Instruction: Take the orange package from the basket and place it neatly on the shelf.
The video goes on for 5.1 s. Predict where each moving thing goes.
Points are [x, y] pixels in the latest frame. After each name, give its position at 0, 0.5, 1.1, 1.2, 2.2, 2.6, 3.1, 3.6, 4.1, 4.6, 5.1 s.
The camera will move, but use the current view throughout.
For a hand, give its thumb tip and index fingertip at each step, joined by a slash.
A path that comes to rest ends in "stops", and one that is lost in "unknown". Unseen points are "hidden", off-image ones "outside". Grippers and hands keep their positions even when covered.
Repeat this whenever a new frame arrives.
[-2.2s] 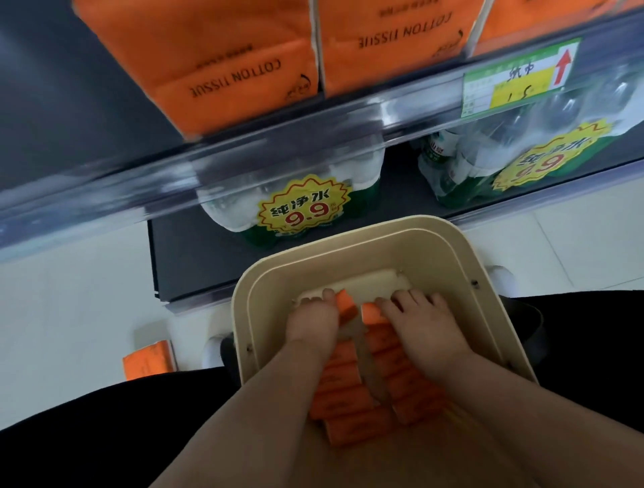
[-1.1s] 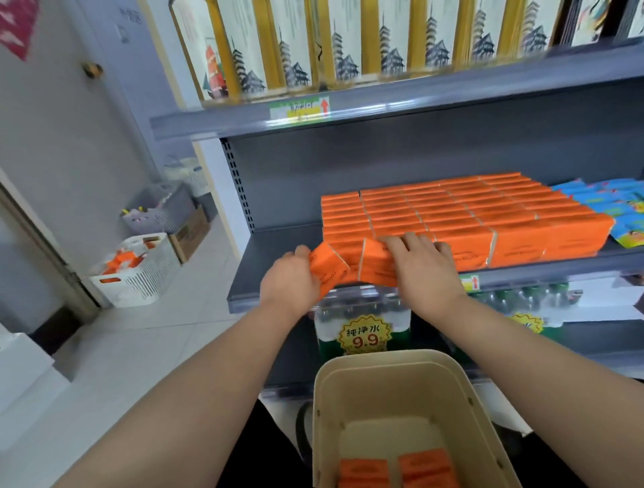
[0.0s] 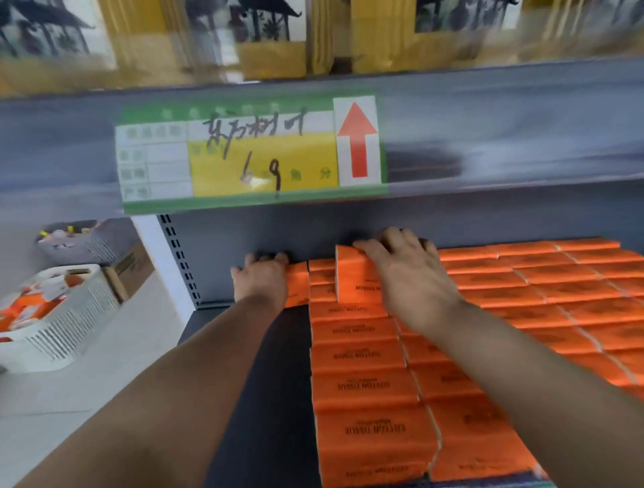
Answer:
orange tissue pack: [290, 284] [276, 266] stops
orange tissue pack: [362, 276] [294, 255] [276, 295] [278, 300] [278, 285] stops
left hand: [269, 272]/[285, 254] [221, 292]/[232, 262] [201, 305]/[212, 274] [206, 309]/[221, 284] [238, 445]/[256, 388] outside outside outside outside outside outside
right hand: [389, 269]/[354, 227] [308, 250]/[284, 215] [274, 279]/[256, 262] [278, 287]/[260, 263] [382, 467]/[345, 401] outside outside outside outside outside outside

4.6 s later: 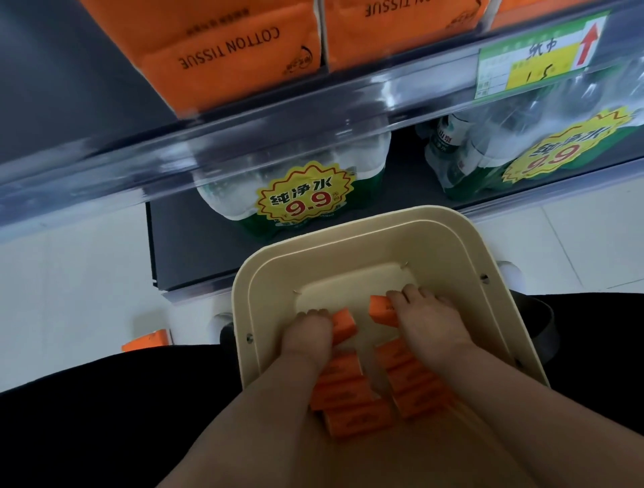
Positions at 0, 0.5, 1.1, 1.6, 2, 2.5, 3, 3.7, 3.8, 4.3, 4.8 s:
orange tissue pack: [340, 326] [340, 285] [88, 141] outside outside outside outside stops
orange tissue pack: [385, 310] [405, 295] hidden hidden outside outside outside outside outside outside outside
left hand: [334, 333]/[323, 315] [322, 321]/[319, 300] unknown
right hand: [404, 309]/[389, 287] [438, 299]/[412, 267] unknown

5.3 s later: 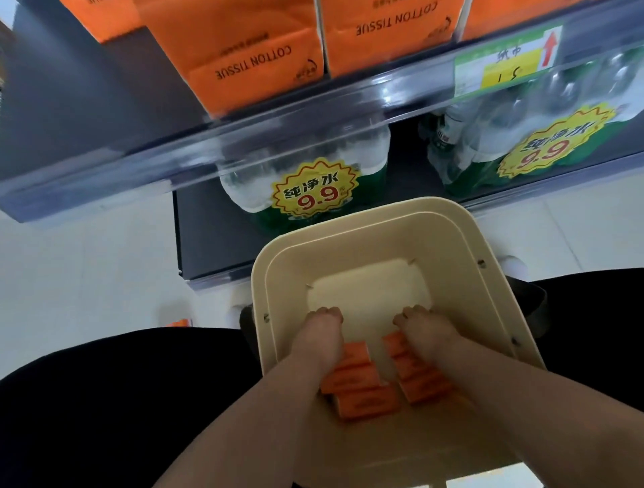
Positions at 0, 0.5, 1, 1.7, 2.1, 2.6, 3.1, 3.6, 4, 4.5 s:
orange tissue pack: [349, 355] [350, 355] [350, 344] [343, 290] [311, 254] [27, 35] outside outside outside outside
orange tissue pack: [401, 343] [396, 321] [394, 320] [392, 299] [395, 268] outside outside outside outside outside
left hand: [332, 333]/[336, 317] [335, 333]/[339, 318] [334, 338]/[334, 329] [335, 304]/[325, 290] [298, 274]/[272, 245] outside outside outside outside outside
right hand: [410, 329]/[398, 318] [402, 319]/[396, 304] [399, 330]/[397, 302] [412, 292]/[399, 275] [429, 264]/[398, 223] outside outside outside outside outside

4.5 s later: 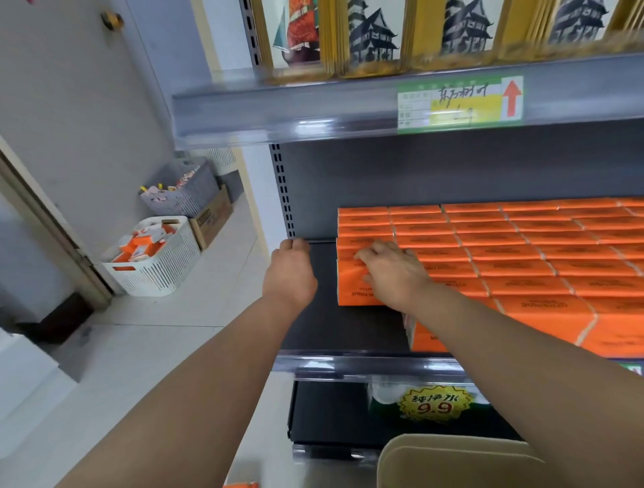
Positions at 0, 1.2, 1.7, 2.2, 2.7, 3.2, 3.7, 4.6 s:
orange tissue pack: [360, 282] [371, 298] stops
orange tissue pack: outside outside outside outside outside outside outside [444, 393]
orange tissue pack: outside outside outside outside outside outside outside [552, 454]
left hand: [296, 272]/[302, 246] [431, 407]/[441, 380] outside outside outside outside outside [436, 418]/[429, 379]
right hand: [370, 274]/[356, 253] [503, 454]/[493, 413] outside outside outside outside outside [579, 456]/[553, 408]

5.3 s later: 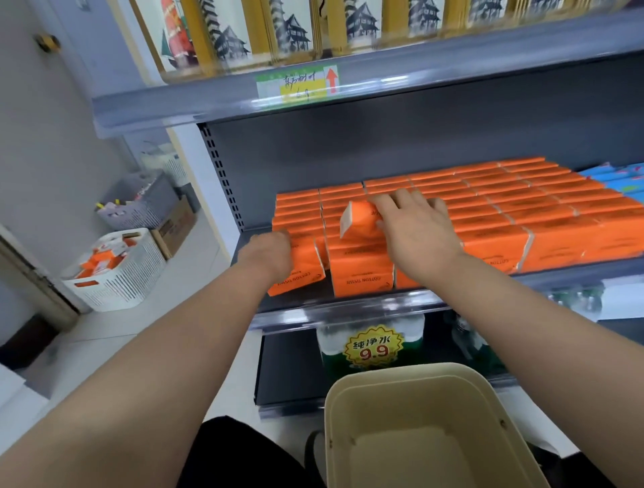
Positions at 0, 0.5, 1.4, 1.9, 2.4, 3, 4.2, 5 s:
orange tissue pack: [300, 267] [307, 266] [296, 252] stops
orange tissue pack: [362, 220] [360, 229] [297, 278] [297, 280] [308, 279] [304, 284] stops
left hand: [270, 254]/[280, 247] [276, 256]/[287, 238] [239, 273]/[249, 248] [277, 285]/[267, 265] [292, 273]/[276, 249] [371, 346]/[380, 337] outside outside
right hand: [385, 217]/[376, 197] [379, 220]/[363, 199] [292, 264]/[286, 253] [294, 268]/[285, 245] [331, 266]/[321, 246] [427, 377]/[415, 353] outside outside

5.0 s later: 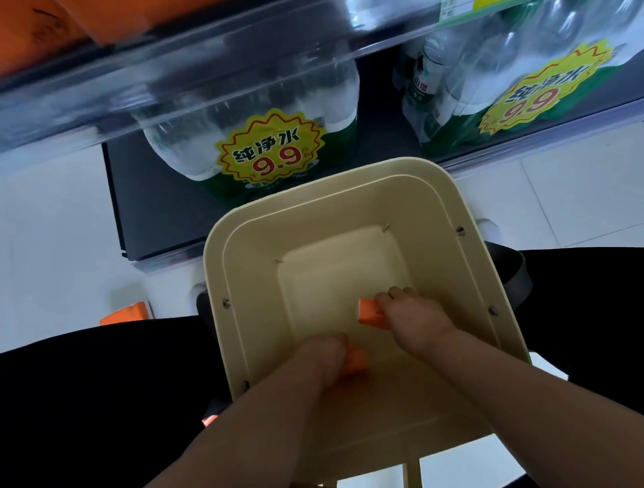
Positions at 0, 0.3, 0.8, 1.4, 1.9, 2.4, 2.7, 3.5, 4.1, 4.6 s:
orange tissue pack: [349, 360] [332, 317] [266, 278] hidden hidden outside outside outside stops
orange tissue pack: [375, 313] [364, 302] [366, 307] hidden hidden hidden hidden outside outside outside
left hand: [341, 364]/[340, 344] [315, 312]/[320, 300] [239, 267]/[223, 215] unknown
right hand: [394, 313]/[379, 295] [387, 300]/[370, 283] [395, 269]/[364, 215] unknown

